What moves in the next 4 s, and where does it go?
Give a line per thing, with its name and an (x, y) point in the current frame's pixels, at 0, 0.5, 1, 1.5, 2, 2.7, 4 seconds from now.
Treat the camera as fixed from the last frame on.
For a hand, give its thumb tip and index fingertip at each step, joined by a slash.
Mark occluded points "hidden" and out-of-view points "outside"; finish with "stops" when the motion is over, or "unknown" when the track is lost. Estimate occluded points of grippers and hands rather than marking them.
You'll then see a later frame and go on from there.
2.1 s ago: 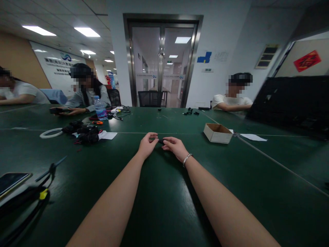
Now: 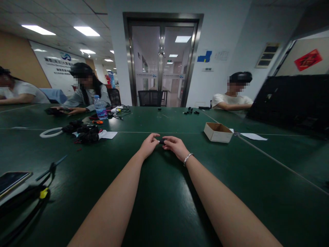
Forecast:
left hand: (157, 141)/(160, 137) (157, 140)/(160, 138) (157, 140)/(161, 138) (158, 139)/(160, 138) (160, 137)/(159, 145) (158, 138)/(160, 139) (160, 138)/(159, 142)
right hand: (164, 142)/(163, 138) (163, 142)/(162, 138) (164, 142)/(163, 138) (164, 143)/(163, 138) (165, 142)/(164, 137) (165, 143)/(163, 138) (159, 150)/(163, 145)

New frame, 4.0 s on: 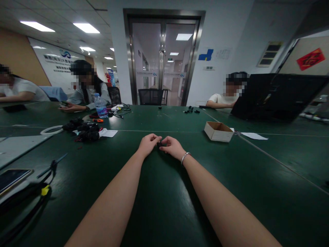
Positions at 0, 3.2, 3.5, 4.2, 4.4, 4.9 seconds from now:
small black connector with metal tip: (159, 144) (162, 143) (164, 140) (168, 137) (168, 137) (165, 137)
left hand: (161, 137)/(159, 140) (167, 146)/(165, 143) (165, 136)/(166, 140) (157, 132)/(160, 133) (156, 138)/(156, 131) (163, 137)/(160, 136)

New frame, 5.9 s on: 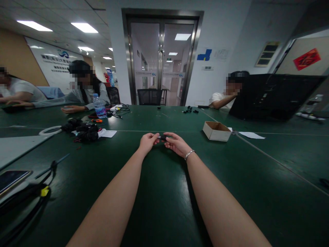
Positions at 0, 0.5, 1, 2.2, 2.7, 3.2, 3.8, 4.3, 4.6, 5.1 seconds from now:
left hand: (160, 133)/(158, 138) (159, 133)/(157, 140) (161, 135)/(158, 138) (160, 137)/(160, 133) (159, 137)/(160, 134) (159, 136)/(160, 134) (159, 140)/(161, 134) (160, 137)/(161, 134) stops

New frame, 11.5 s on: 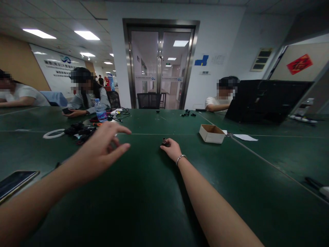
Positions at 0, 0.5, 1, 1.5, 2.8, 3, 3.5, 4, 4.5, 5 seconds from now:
left hand: (127, 146)/(127, 135) (157, 142)/(158, 143) (157, 141)/(157, 144) (156, 140)/(158, 143) (157, 141)/(158, 140) (156, 139)/(159, 140) (156, 139)/(158, 139) (156, 140)/(158, 138) (156, 142)/(158, 138) (156, 139)/(158, 139)

